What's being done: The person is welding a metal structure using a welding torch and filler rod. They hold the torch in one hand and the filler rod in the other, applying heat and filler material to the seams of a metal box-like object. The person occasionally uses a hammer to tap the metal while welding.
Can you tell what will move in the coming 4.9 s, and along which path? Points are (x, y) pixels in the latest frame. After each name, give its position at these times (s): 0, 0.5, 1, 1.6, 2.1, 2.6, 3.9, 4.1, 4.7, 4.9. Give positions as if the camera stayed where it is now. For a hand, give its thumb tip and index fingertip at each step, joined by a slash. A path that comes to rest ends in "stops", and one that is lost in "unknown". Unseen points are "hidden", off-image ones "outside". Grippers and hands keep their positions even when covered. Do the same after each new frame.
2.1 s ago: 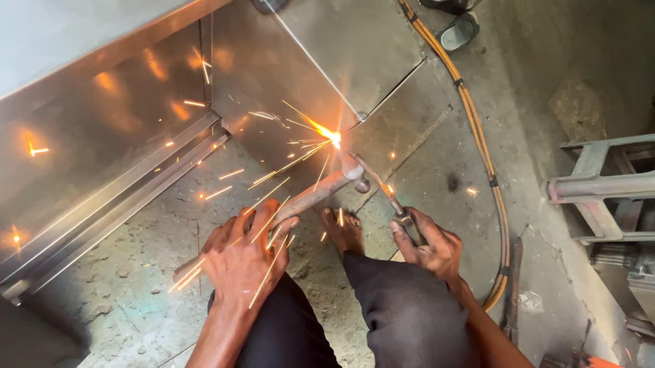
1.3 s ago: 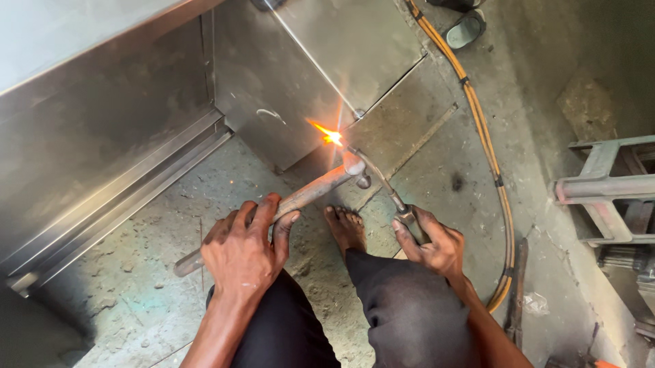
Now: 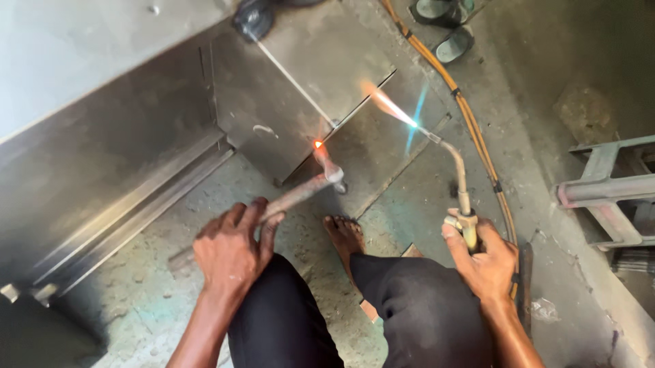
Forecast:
ball-peen hammer: (271, 211) (176, 281) (251, 321) (247, 259) stops
gas welding torch: (465, 204) (488, 181) (466, 189) (441, 197) (400, 234) (393, 235) (388, 237) stops
thin filler rod: (212, 259) (212, 259) (212, 259) (213, 233) (264, 216) (291, 221) (294, 230) (294, 229) (289, 239) (291, 232)
left hand: (283, 220)/(269, 205) (230, 241)/(216, 234) (268, 298)/(258, 289) (209, 263)/(205, 262) (209, 284)/(194, 267) (212, 304)/(223, 284) (223, 308)/(242, 283) (220, 310)/(238, 285) (219, 306)/(238, 286) (218, 304)/(238, 285)
right hand: (448, 227)/(458, 212) (469, 207)/(476, 194) (404, 139)/(409, 126) (447, 217)/(456, 205) (398, 250)/(405, 242) (397, 243)/(391, 244) (391, 247)/(385, 247) (391, 248)/(385, 247) (388, 252)/(397, 238) (389, 249)/(391, 246)

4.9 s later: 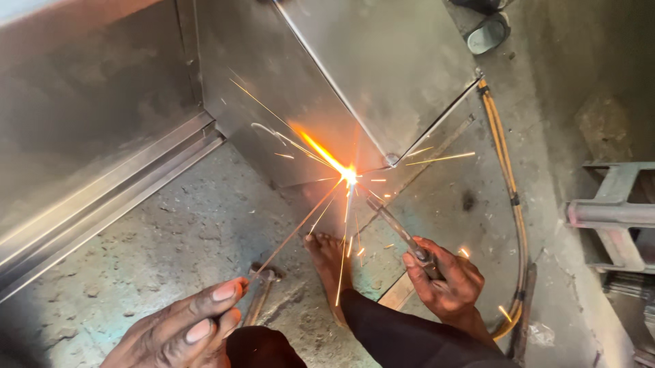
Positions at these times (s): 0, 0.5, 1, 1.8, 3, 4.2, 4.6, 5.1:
left hand: (198, 319)/(221, 290) (199, 332)/(215, 306) (207, 335)/(222, 308) (208, 314)/(225, 287) (212, 320)/(232, 284) (221, 326)/(236, 293) (215, 324)/(226, 293) (232, 318)/(237, 287)

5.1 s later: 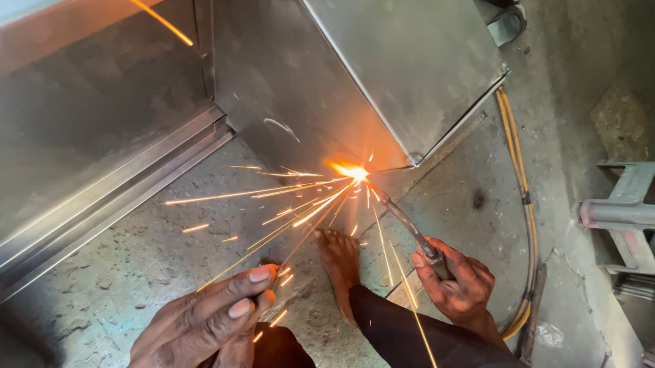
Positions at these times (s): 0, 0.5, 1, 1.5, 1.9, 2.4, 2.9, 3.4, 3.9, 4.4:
gas welding torch: (421, 240) (421, 244) (592, 155) (473, 93) (462, 76) (447, 77) (455, 83) (462, 76) (462, 78) (458, 81)
thin filler rod: (312, 229) (302, 229) (122, 203) (235, 296) (580, 264) (465, 225) (460, 227) (473, 230) (485, 237) (474, 250)
left hand: (240, 311)/(246, 280) (203, 336)/(213, 307) (33, 298)/(64, 274) unknown
right hand: (413, 258)/(416, 255) (418, 259)/(421, 253) (553, 187)/(563, 182) (490, 125)/(486, 101) (486, 115)/(477, 99) (473, 117)/(462, 96) (486, 122)/(473, 106) (492, 119)/(480, 100) (488, 122)/(478, 100) (487, 123)/(478, 103)

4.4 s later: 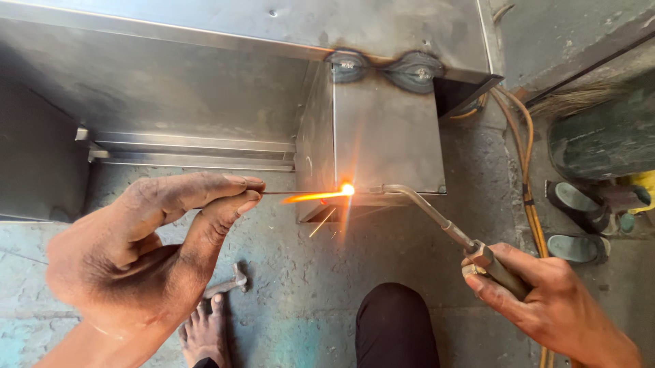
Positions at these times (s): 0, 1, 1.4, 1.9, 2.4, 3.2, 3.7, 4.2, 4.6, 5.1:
gas welding torch: (461, 238) (461, 244) (463, 243) (460, 241) (459, 238) (457, 238) (459, 239) (459, 247) (465, 248) (468, 251)
thin filler rod: (300, 192) (302, 198) (305, 195) (301, 194) (300, 193) (297, 192) (294, 190) (286, 194) stops
left hand: (237, 187)/(222, 168) (243, 198)/(230, 177) (247, 198)/(237, 174) (244, 193)/(236, 172) (247, 195)/(240, 176) (243, 191)/(235, 176) (241, 188)/(234, 170) (234, 189)/(227, 168) (239, 183)/(225, 165) (238, 184)/(226, 167)
right hand: (475, 285)/(475, 267) (473, 293)/(473, 273) (474, 291)/(475, 275) (470, 288)/(469, 270) (470, 287)/(468, 269) (466, 287)/(463, 268) (468, 289)/(467, 269) (474, 298)/(476, 269) (481, 302)/(482, 272) (483, 304)/(483, 275)

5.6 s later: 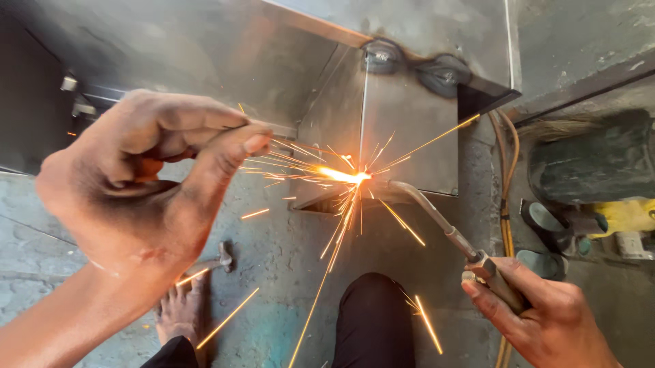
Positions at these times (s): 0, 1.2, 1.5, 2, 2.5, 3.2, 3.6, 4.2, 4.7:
gas welding torch: (463, 244) (481, 263) (459, 273) (443, 259) (440, 257) (440, 257) (441, 260) (443, 259) (428, 261)
thin filler rod: (307, 155) (394, 194) (426, 192) (458, 184) (459, 181) (459, 182) (463, 181) (448, 183) (446, 185)
left hand: (248, 134)/(220, 120) (341, 227)/(342, 203) (385, 221)/(396, 193) (430, 195)/(435, 175) (433, 188)/(440, 170) (434, 190)/(437, 169) (440, 186)/(441, 167) (423, 190)/(425, 176) (424, 189)/(425, 174)
right hand: (477, 296)/(481, 266) (481, 294)/(487, 282) (459, 304)/(466, 287) (445, 297)/(444, 280) (442, 291)/(444, 274) (444, 292)/(444, 277) (444, 294)/(444, 278) (447, 296)/(448, 279) (435, 297)/(436, 285)

